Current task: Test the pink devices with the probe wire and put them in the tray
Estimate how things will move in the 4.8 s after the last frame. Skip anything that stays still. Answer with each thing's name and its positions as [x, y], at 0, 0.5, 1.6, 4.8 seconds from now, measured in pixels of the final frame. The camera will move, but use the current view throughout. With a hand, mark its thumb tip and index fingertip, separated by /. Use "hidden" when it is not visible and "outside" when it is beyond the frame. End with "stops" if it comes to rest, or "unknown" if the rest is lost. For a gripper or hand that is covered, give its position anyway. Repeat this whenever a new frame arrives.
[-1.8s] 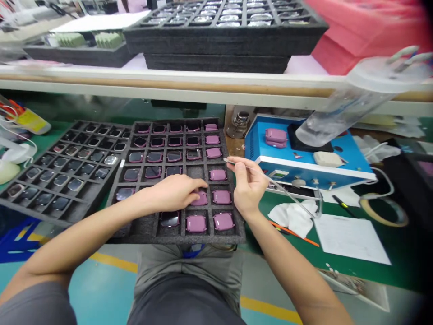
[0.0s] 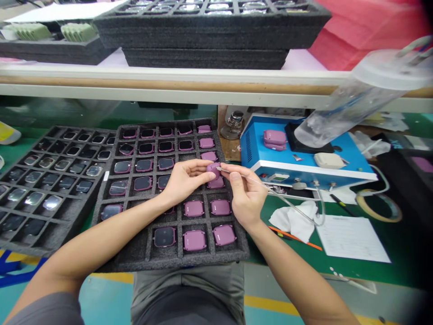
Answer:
thin probe wire: [272, 192] [272, 192] [273, 192] [277, 182]
right hand: [234, 173]/[226, 169] [234, 173]/[226, 168] [233, 173]/[225, 169] [233, 153]/[223, 149]

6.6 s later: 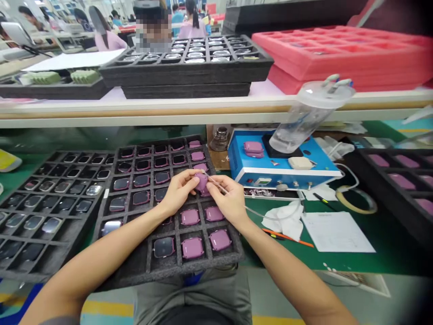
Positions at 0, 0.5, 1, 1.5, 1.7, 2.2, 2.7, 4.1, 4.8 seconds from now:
pink smartwatch device: [189, 217] [189, 217] [189, 217] [189, 217] [189, 217] [189, 217] [192, 206] [192, 216] [192, 216]
pink smartwatch device: [202, 182] [201, 187] [199, 179] [177, 159] [161, 173] [165, 189] [168, 205] [179, 209] [187, 209]
thin probe wire: [252, 210] [249, 212] [256, 211] [249, 232] [251, 204] [229, 185] [252, 239] hidden [255, 237]
left hand: [203, 179]/[204, 173] [204, 185]/[205, 177] [202, 183]/[201, 174] [179, 160]/[179, 155] [178, 175]/[172, 170] [189, 221]/[190, 213] [191, 211]/[186, 207] [182, 202]/[187, 206] [193, 207]/[193, 200]
right hand: [208, 184]/[207, 181] [205, 187]/[204, 183] [215, 185]/[213, 180] [236, 201]/[233, 196] [219, 193]/[215, 191] [192, 180]/[184, 178] [199, 217]/[195, 213] [202, 224]/[205, 227] [197, 217]/[196, 219]

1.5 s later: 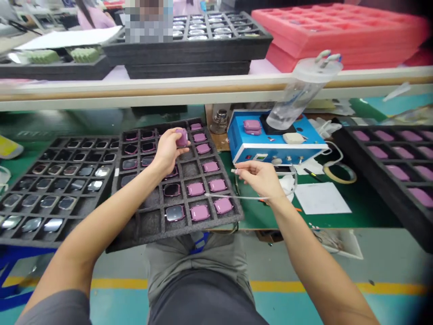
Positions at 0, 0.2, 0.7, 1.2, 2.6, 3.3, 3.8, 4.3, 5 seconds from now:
pink smartwatch device: [196, 189] [196, 189] [196, 189] [197, 178] [195, 189] stops
pink smartwatch device: [181, 137] [169, 149] [173, 162] [176, 177] [186, 180] [194, 178] [197, 175] [184, 157] [196, 156]
thin probe wire: [247, 198] [248, 174] [229, 161] [249, 197] hidden [253, 193] [255, 192] [250, 191] [240, 159]
left hand: [184, 137]/[183, 134] [184, 149]/[178, 147] [194, 193]/[194, 187] [198, 179]/[192, 179] [189, 173]/[194, 177] [200, 173]/[198, 171] [200, 175]/[200, 173] [196, 160]/[189, 153] [199, 158]/[195, 152]
right hand: [235, 172]/[232, 170] [220, 167]/[216, 166] [195, 158]/[187, 157] [204, 184]/[200, 183] [208, 189]/[210, 193] [204, 183]/[202, 186] [196, 182]/[201, 176] [265, 192]/[259, 198] [216, 145]/[213, 144]

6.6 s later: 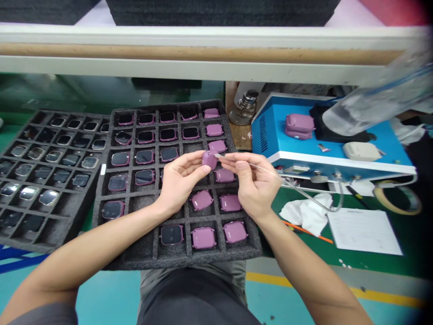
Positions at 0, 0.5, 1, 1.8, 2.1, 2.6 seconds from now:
pink smartwatch device: [210, 160] [210, 159] [209, 156] [210, 154] [210, 155] [199, 157]
thin probe wire: [283, 180] [284, 179] [291, 179] [296, 179] [297, 180] [291, 187]
left hand: [214, 170]/[207, 154] [214, 170]/[207, 154] [214, 165]/[207, 150] [216, 164]/[206, 150] [216, 164]/[207, 150] [203, 161]/[198, 148]

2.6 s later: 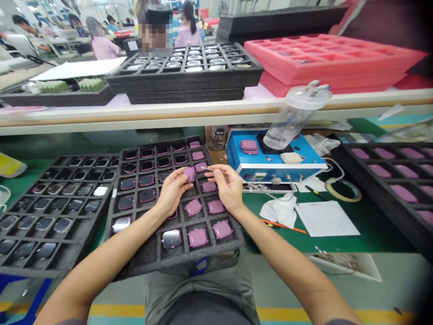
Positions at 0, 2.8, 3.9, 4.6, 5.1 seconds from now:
pink smartwatch device: [194, 208] [194, 208] [194, 208] [195, 205] [195, 175]
pink smartwatch device: [189, 174] outside hidden hidden hidden
thin probe wire: [248, 185] hidden hidden [230, 200] [248, 182]
left hand: [192, 175]/[188, 169] outside [195, 223]/[190, 215] [195, 211]/[193, 204] [197, 180]/[193, 173]
right hand: [214, 170]/[209, 169] [316, 163]/[286, 173] [181, 181]/[183, 173] [208, 166]/[207, 165] [206, 175]/[205, 174]

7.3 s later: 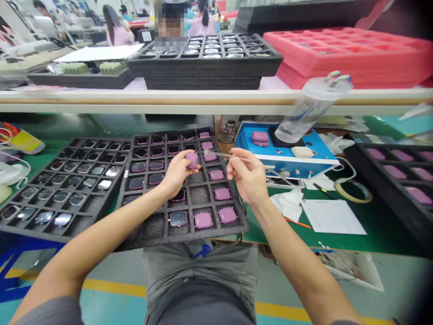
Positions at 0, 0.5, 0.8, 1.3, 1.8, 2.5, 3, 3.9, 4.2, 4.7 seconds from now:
pink smartwatch device: [192, 160] [203, 163] [204, 164] [205, 164] [205, 164] [205, 165] [204, 163] [206, 160] stops
thin probe wire: [271, 171] [253, 168] [250, 169] [249, 170] [248, 170] [248, 170] [250, 168] [258, 168] stops
left hand: [193, 163]/[195, 154] [208, 168]/[203, 160] [208, 168]/[204, 160] [209, 169]/[205, 160] [209, 170]/[205, 161] [209, 169]/[205, 161] [209, 168]/[205, 160] stops
right hand: [233, 158]/[233, 154] [226, 159]/[224, 159] [221, 164]/[218, 162] [220, 164]/[217, 163] [220, 163]/[218, 163] [220, 163]/[218, 163] [220, 163]/[217, 162] [220, 159]/[216, 159] stops

